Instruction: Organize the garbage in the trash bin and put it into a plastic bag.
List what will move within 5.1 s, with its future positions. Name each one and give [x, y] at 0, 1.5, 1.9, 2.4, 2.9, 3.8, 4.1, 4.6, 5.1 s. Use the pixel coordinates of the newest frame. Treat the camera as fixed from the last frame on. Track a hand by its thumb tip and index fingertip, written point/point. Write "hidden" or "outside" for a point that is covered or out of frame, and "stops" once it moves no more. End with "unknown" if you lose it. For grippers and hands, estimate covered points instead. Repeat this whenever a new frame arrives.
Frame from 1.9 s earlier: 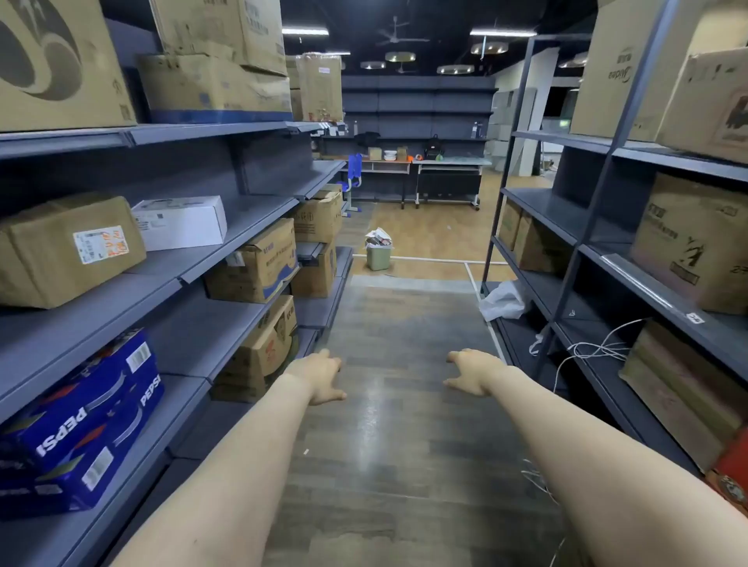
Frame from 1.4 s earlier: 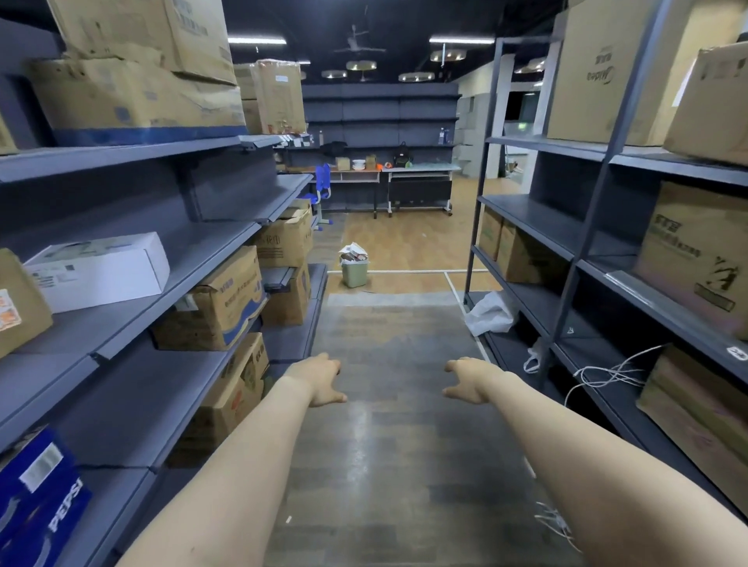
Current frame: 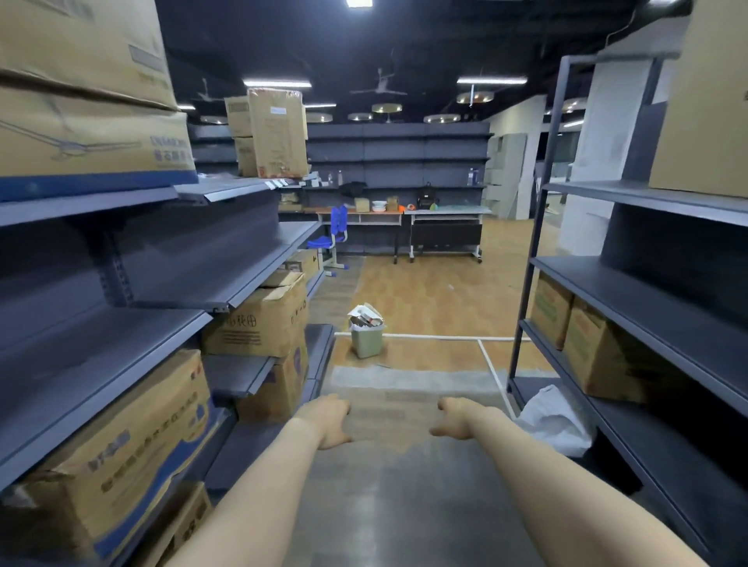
left hand: [356, 434]/[346, 408] [377, 287]/[371, 283] [370, 261]/[368, 260] [371, 257]/[366, 257] [363, 254]/[360, 256] [360, 316]/[356, 317] [352, 324]/[348, 325] [353, 326]/[349, 333] [357, 325]/[353, 330]
right hand: [429, 428]/[441, 408] [411, 286]/[415, 283] [395, 261]/[399, 261] [396, 259]/[399, 258] [385, 258]/[387, 258] [381, 303]/[383, 302] [379, 314]/[381, 312] [381, 314]/[382, 316] [370, 322]/[373, 310]

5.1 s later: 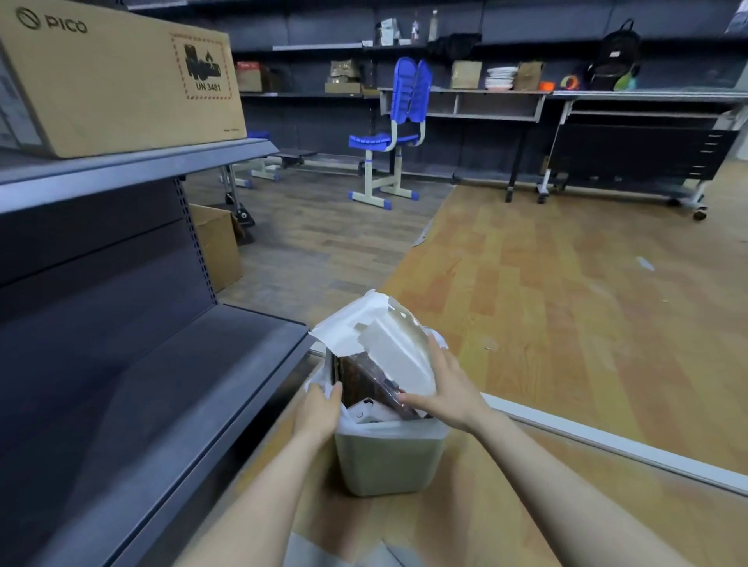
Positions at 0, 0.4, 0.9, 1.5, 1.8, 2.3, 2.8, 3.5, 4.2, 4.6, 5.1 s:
torn white cardboard package: [388, 339] [395, 341] [405, 329] [425, 310] [444, 296] [432, 302] [417, 309] [384, 334] [397, 347] [399, 373] [401, 374]
clear bottle with purple cap: [380, 383] [380, 383] [391, 385] [404, 388] [398, 356] [376, 320] [358, 332] [346, 340] stops
left hand: [337, 384]/[324, 395] [352, 377]/[330, 360] [406, 330]/[375, 318] [373, 382]/[401, 347] [345, 375]/[363, 344] [400, 349]/[366, 339] [382, 351]/[341, 320] [370, 373]/[367, 332] [370, 413]/[391, 385] [379, 384]/[396, 372] [374, 384]/[409, 370]
right hand: [394, 398]/[428, 329] [450, 360]/[438, 336] [422, 353]/[425, 350] [434, 350]/[439, 333] [448, 338]/[453, 332] [439, 342]/[444, 332] [431, 355]/[438, 333] [390, 393]/[399, 344] [425, 344]/[434, 329] [365, 311]/[350, 296] [400, 350]/[376, 341]

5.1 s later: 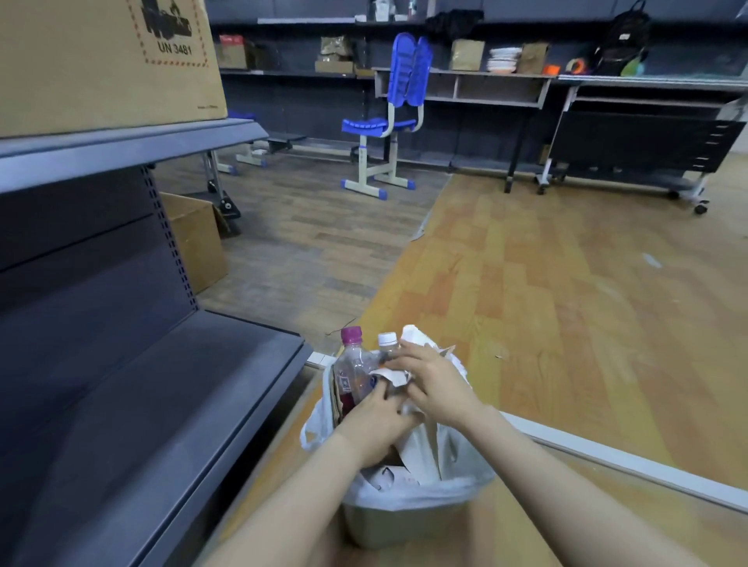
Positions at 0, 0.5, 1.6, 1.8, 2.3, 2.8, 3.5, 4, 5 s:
white plastic bag: [409, 493] [409, 493] [409, 493] [409, 493] [409, 493] [474, 458] [466, 446] [466, 442] [463, 462]
torn white cardboard package: [418, 409] [416, 403] [425, 429] [420, 421] [432, 396] [436, 397] [433, 398] [432, 393] [440, 384]
left hand: [388, 425]/[428, 406] [393, 392]/[396, 359] [412, 409]/[410, 368] [428, 404]/[415, 370] [434, 412]/[421, 358] [436, 415]/[419, 368] [435, 413]/[418, 364] [427, 409]/[418, 363] [443, 414]/[431, 363]
right hand: [419, 384]/[388, 370] [417, 391]/[396, 367] [416, 373]/[415, 351] [418, 383]/[420, 354] [493, 387]/[490, 391] [500, 389]/[500, 393] [502, 367]/[498, 369] [513, 375]/[504, 357] [487, 364]/[486, 387]

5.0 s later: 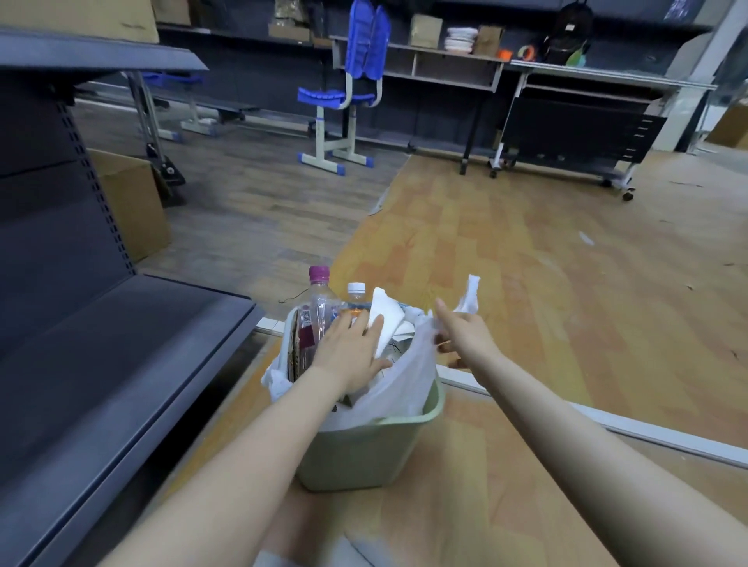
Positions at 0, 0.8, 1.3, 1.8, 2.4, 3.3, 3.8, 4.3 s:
white plastic bag: [403, 380] [395, 370] [376, 345] [395, 367] [378, 364] [355, 379] [356, 387] [352, 372]
torn white cardboard package: [388, 327] [375, 323] [370, 333] [365, 354] stops
left hand: [391, 354]/[380, 309] [369, 351]/[377, 333] [372, 355]/[378, 332] [367, 354]/[373, 329] stops
right hand: [432, 304]/[431, 328] [430, 273]/[420, 276] [402, 246]/[386, 258] [373, 258]/[382, 258] [312, 258]/[322, 266] [279, 301]/[274, 290] [272, 318]/[265, 318] [331, 304]/[322, 263]

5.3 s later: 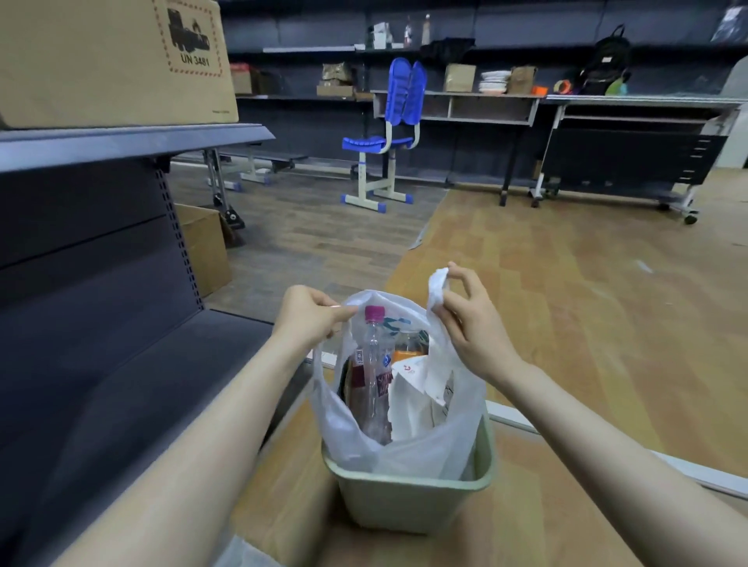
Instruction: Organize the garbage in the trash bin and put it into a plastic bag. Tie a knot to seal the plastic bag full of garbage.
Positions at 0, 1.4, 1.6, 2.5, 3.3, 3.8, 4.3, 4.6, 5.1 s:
pale green trash bin: [403, 497] [404, 533] [404, 534] [389, 520] [419, 523] [413, 511] stops
white plastic bag: [409, 433] [404, 421] [405, 415] [421, 407] [421, 385] [445, 363] [449, 357] [453, 345] [457, 338]
torn white cardboard package: [415, 395] [397, 406] [396, 392] [402, 381] [404, 341] [440, 332] [437, 317] [436, 312] [435, 305]
clear bottle with purple cap: [374, 368] [370, 391] [373, 377] hidden [427, 302] [422, 264] [430, 259] [444, 252] [467, 241]
left hand: [357, 306]/[345, 315] [372, 501]/[359, 516] [386, 503]/[371, 517] [393, 412]/[381, 414] [391, 456]/[350, 369] [404, 458]/[399, 436] [360, 392]/[363, 405] [346, 335]/[356, 342] [363, 346]/[358, 357]
right hand: [435, 304]/[434, 315] [393, 307]/[392, 310] [394, 294]/[391, 294] [394, 292]/[397, 288] [411, 235]/[411, 239] [425, 180]/[433, 179] [449, 151]/[454, 149] [471, 164]/[481, 165] [503, 128]/[520, 122]

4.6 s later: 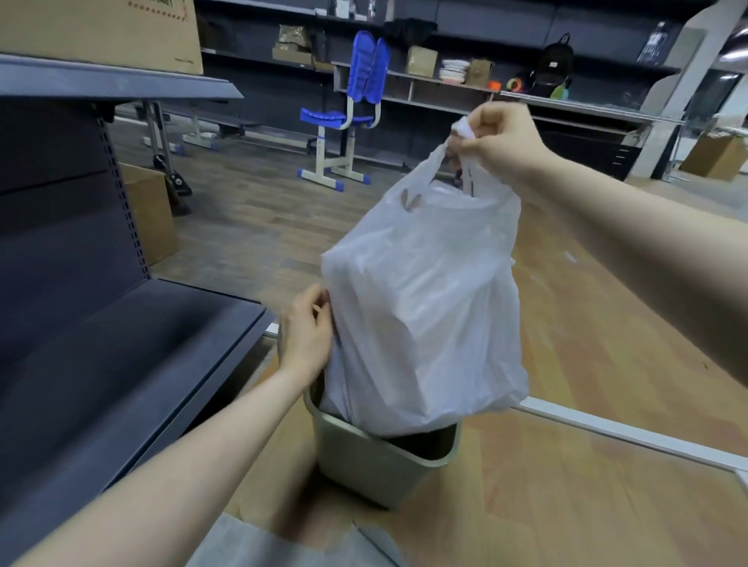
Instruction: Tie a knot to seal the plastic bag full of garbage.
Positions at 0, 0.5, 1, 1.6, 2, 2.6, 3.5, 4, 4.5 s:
white plastic bag: [423, 310] [427, 304] [428, 312] [437, 323] [380, 359] [412, 372] [384, 375] [387, 365] [380, 356]
torn white cardboard package: [412, 279] [411, 273] [409, 267] [452, 281] [425, 290] [380, 306] [366, 354] [375, 326] [391, 324]
clear bottle with purple cap: [422, 224] [441, 216] [407, 232] [362, 252] [279, 302] [306, 299] hidden hidden hidden
left hand: [322, 300]/[332, 307] [337, 312]/[332, 323] [414, 307]/[376, 262] [466, 361]/[410, 330] [382, 391]/[349, 390] [449, 321]/[355, 271] [306, 312]/[313, 311] [321, 237]/[329, 253] [369, 252]/[367, 260]
right hand: [449, 145]/[459, 147] [479, 115]/[495, 111] [413, 145]/[417, 145] [393, 188]/[401, 182] [297, 251]/[285, 235] [324, 232]/[296, 205] [337, 235]/[306, 214] [335, 230]/[304, 226] [341, 183]/[350, 223]

